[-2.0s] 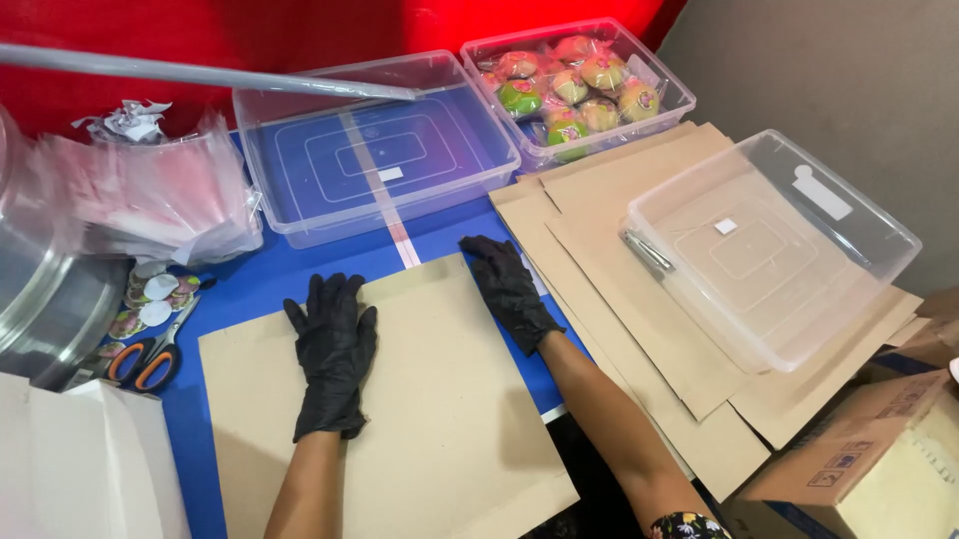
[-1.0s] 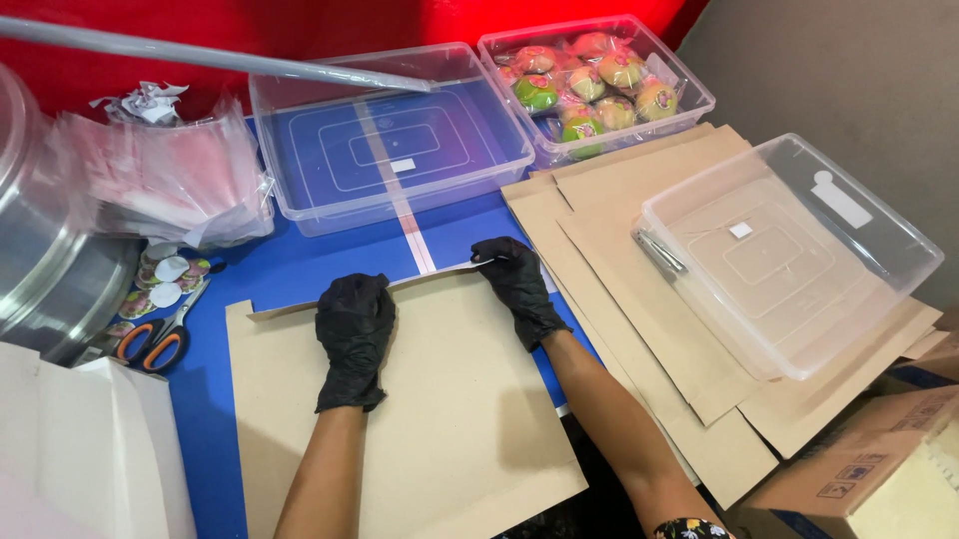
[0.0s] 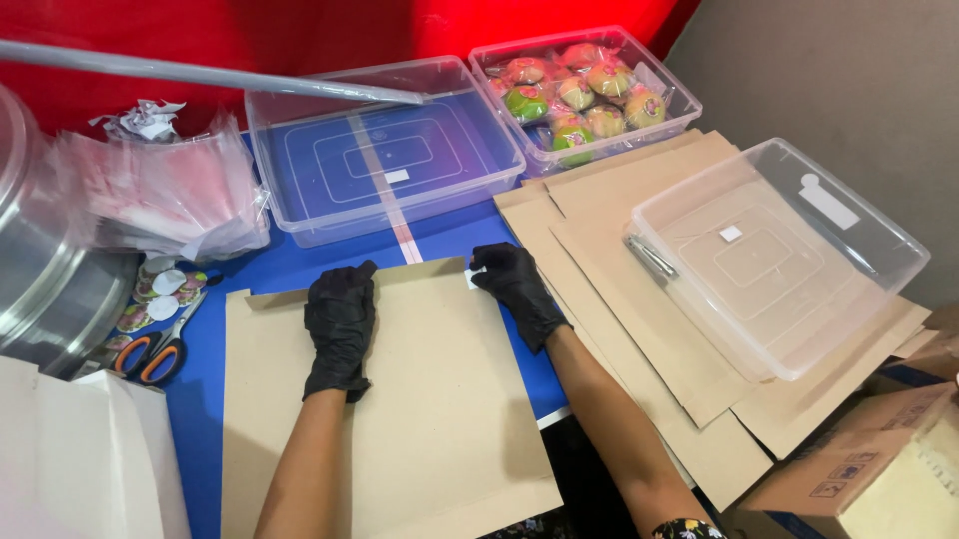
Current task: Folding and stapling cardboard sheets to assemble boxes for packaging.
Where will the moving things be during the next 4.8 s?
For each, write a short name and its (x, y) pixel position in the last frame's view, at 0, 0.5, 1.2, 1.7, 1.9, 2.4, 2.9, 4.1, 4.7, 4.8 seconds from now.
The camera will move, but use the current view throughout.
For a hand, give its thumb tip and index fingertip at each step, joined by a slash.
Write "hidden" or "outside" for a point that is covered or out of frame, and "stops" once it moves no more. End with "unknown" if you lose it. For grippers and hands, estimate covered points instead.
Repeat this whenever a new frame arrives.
brown cardboard sheet with white-backed flaps: (384, 410) (425, 435) (445, 435) (435, 399) (442, 395) (445, 398) (433, 401) (443, 407) (446, 414) (437, 417)
left hand: (371, 284)/(363, 275) (317, 365)/(314, 327) (342, 309)/(331, 287) (285, 310)/(282, 303) (292, 319)/(288, 310) (299, 318)/(287, 309) (308, 319)/(292, 303) (311, 322)/(322, 321) (352, 309)/(331, 320) (373, 302)/(332, 316)
right hand: (468, 279)/(465, 263) (413, 267)/(380, 244) (328, 309)/(324, 266) (481, 242)/(478, 223) (486, 256)/(495, 244) (477, 249)/(484, 241) (470, 251)/(468, 232) (489, 263)/(482, 253) (456, 258)/(477, 265) (452, 258)/(478, 261)

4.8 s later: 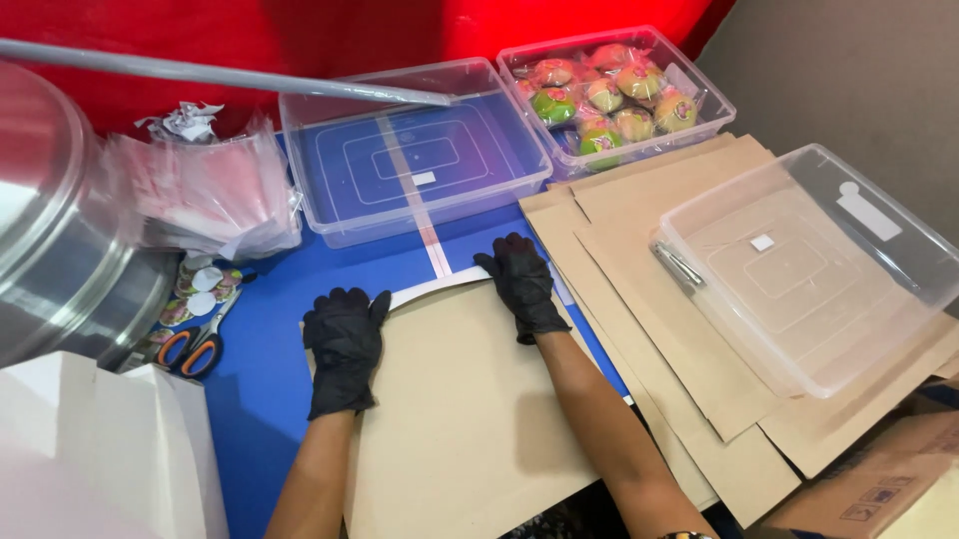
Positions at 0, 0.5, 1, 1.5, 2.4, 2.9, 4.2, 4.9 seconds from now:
brown cardboard sheet with white-backed flaps: (456, 415) (462, 416) (460, 416) (455, 414) (460, 378) stops
left hand: (396, 299)/(356, 312) (426, 307)/(434, 277) (435, 319)/(438, 283) (455, 326)/(421, 277) (423, 305)/(411, 273) (420, 295)/(404, 270) (435, 309)/(422, 274) (412, 308)/(402, 272)
right hand: (474, 258)/(500, 261) (457, 264)/(462, 266) (459, 282)/(444, 283) (444, 312)/(447, 276) (459, 284)/(456, 248) (470, 279)/(472, 248) (425, 308)/(417, 272) (413, 311)/(403, 273)

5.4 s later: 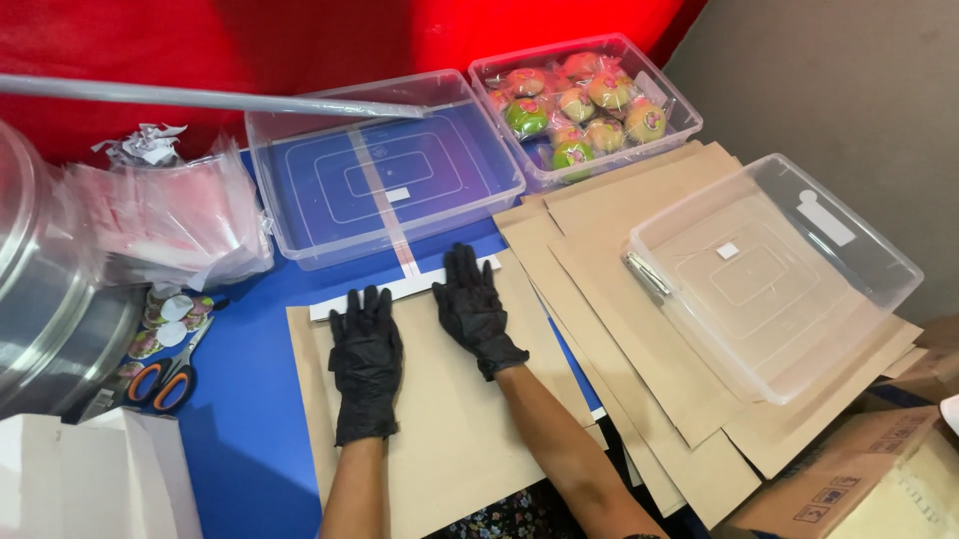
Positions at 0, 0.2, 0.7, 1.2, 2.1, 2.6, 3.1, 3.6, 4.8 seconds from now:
left hand: (390, 332)/(386, 287) (401, 336)/(394, 297) (395, 328)/(392, 296) (391, 329)/(386, 296) (379, 316)/(339, 286) (371, 336)/(335, 292) (410, 294)/(379, 262) (450, 301)/(405, 260) (360, 324)/(358, 295)
right hand: (435, 290)/(444, 256) (395, 334)/(386, 299) (419, 295)/(424, 250) (434, 290)/(460, 249) (434, 288)/(459, 251) (352, 330)/(356, 280) (439, 291)/(457, 253) (445, 290)/(459, 253) (398, 310)/(409, 272)

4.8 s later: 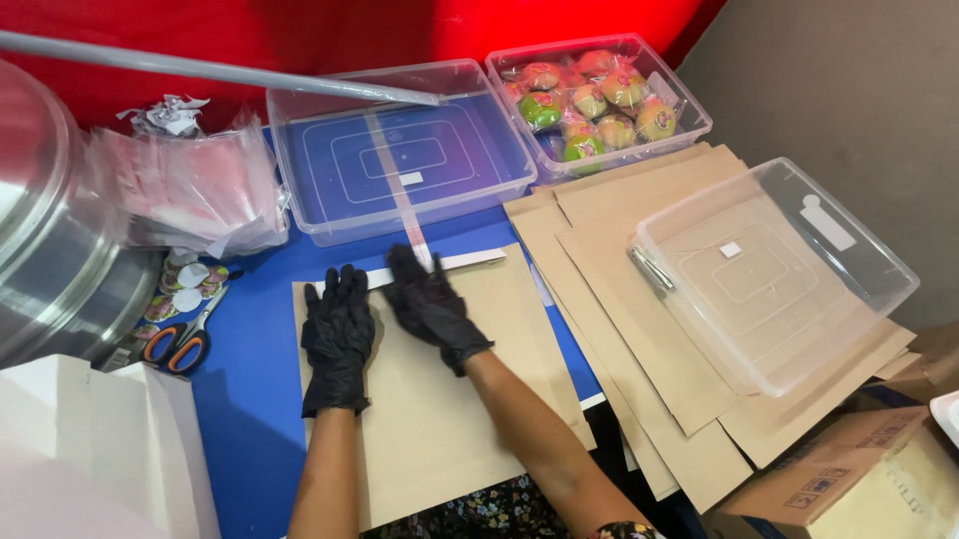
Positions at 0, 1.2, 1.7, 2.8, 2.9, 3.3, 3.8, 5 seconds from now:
brown cardboard sheet with white-backed flaps: (437, 380) (409, 406) (430, 403) (453, 379) (450, 377) (452, 382) (411, 408) (445, 391)
left hand: (366, 305)/(366, 276) (393, 329)/(390, 292) (401, 341)/(363, 298) (379, 361)/(337, 318) (382, 360)/(333, 316) (384, 361)/(332, 319) (343, 356)/(327, 321) (343, 378)/(315, 355)
right hand: (405, 291)/(417, 255) (389, 305)/(386, 269) (410, 291)/(414, 257) (366, 337)/(366, 288) (362, 349)/(358, 299) (420, 277)/(442, 239) (339, 316)/(336, 274) (313, 344)/(293, 312)

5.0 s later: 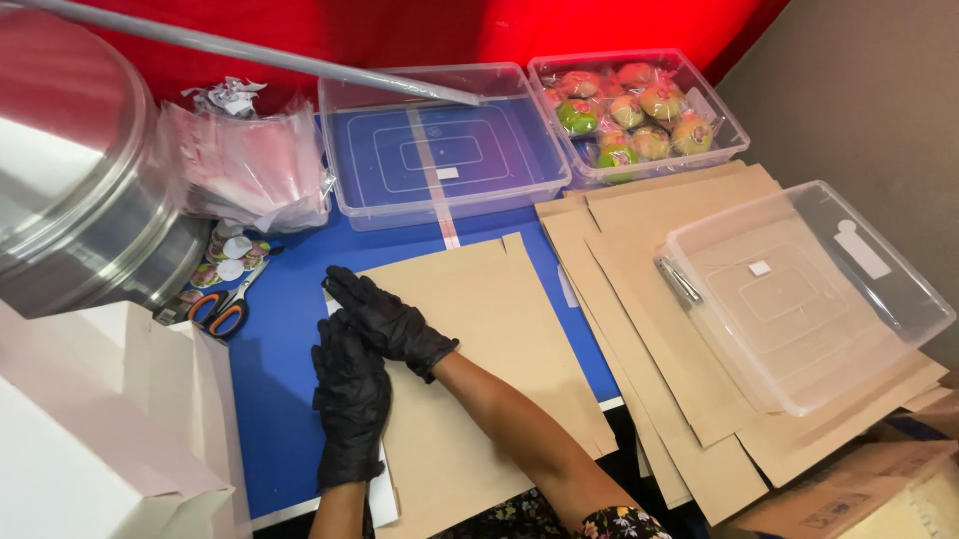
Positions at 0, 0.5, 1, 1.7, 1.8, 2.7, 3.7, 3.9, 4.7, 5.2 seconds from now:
left hand: (368, 352)/(345, 327) (376, 352)/(360, 313) (407, 311)/(381, 275) (406, 313)/(379, 276) (405, 313)/(379, 275) (407, 307)/(380, 271) (339, 286)/(345, 244) (339, 290)/(340, 244) (346, 281)/(347, 282) (346, 305)/(370, 289)
right hand: (342, 317)/(326, 284) (459, 287)/(471, 247) (423, 305)/(429, 260) (518, 249)/(509, 230) (518, 254)/(511, 245) (466, 294)/(488, 256) (502, 262)/(483, 227) (504, 249)/(491, 232) (502, 258)/(496, 253) (470, 293)/(459, 277)

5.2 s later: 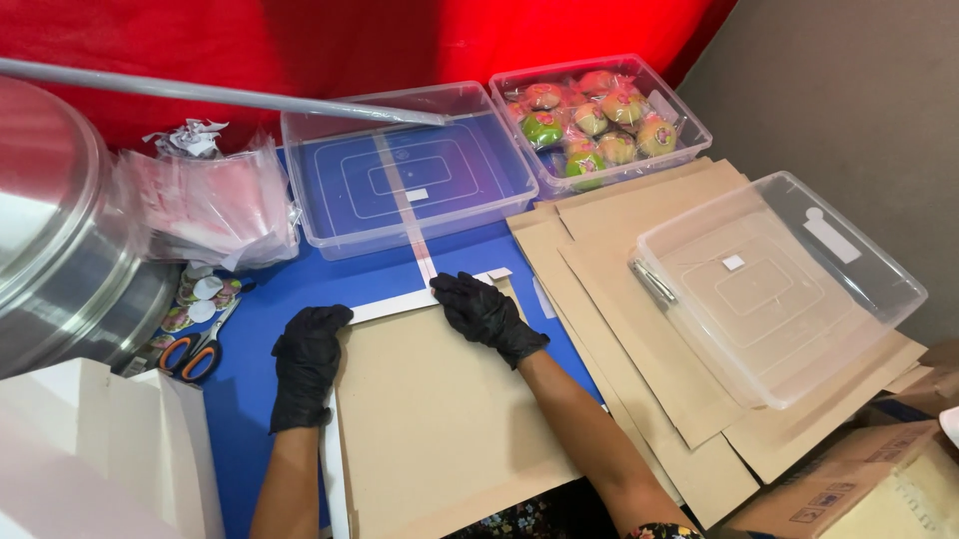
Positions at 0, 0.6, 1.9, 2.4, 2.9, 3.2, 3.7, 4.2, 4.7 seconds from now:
brown cardboard sheet with white-backed flaps: (447, 404) (446, 406) (433, 413) (444, 426) (447, 429) (452, 432) (455, 431) (456, 419) (453, 422)
left hand: (326, 333)/(349, 315) (363, 344)/(355, 312) (309, 351)/(285, 324) (317, 328)/(307, 323) (330, 329)/(320, 320) (347, 339)/(343, 332) (357, 355)/(355, 327) (347, 343)/(346, 314) (352, 327)/(350, 315)
right hand: (446, 311)/(434, 296) (377, 344)/(362, 311) (377, 313)/(353, 302) (388, 348)/(355, 329) (354, 365)/(336, 348) (375, 361)/(354, 345) (403, 349)/(388, 325) (372, 351)/(355, 324) (370, 352)/(363, 314)

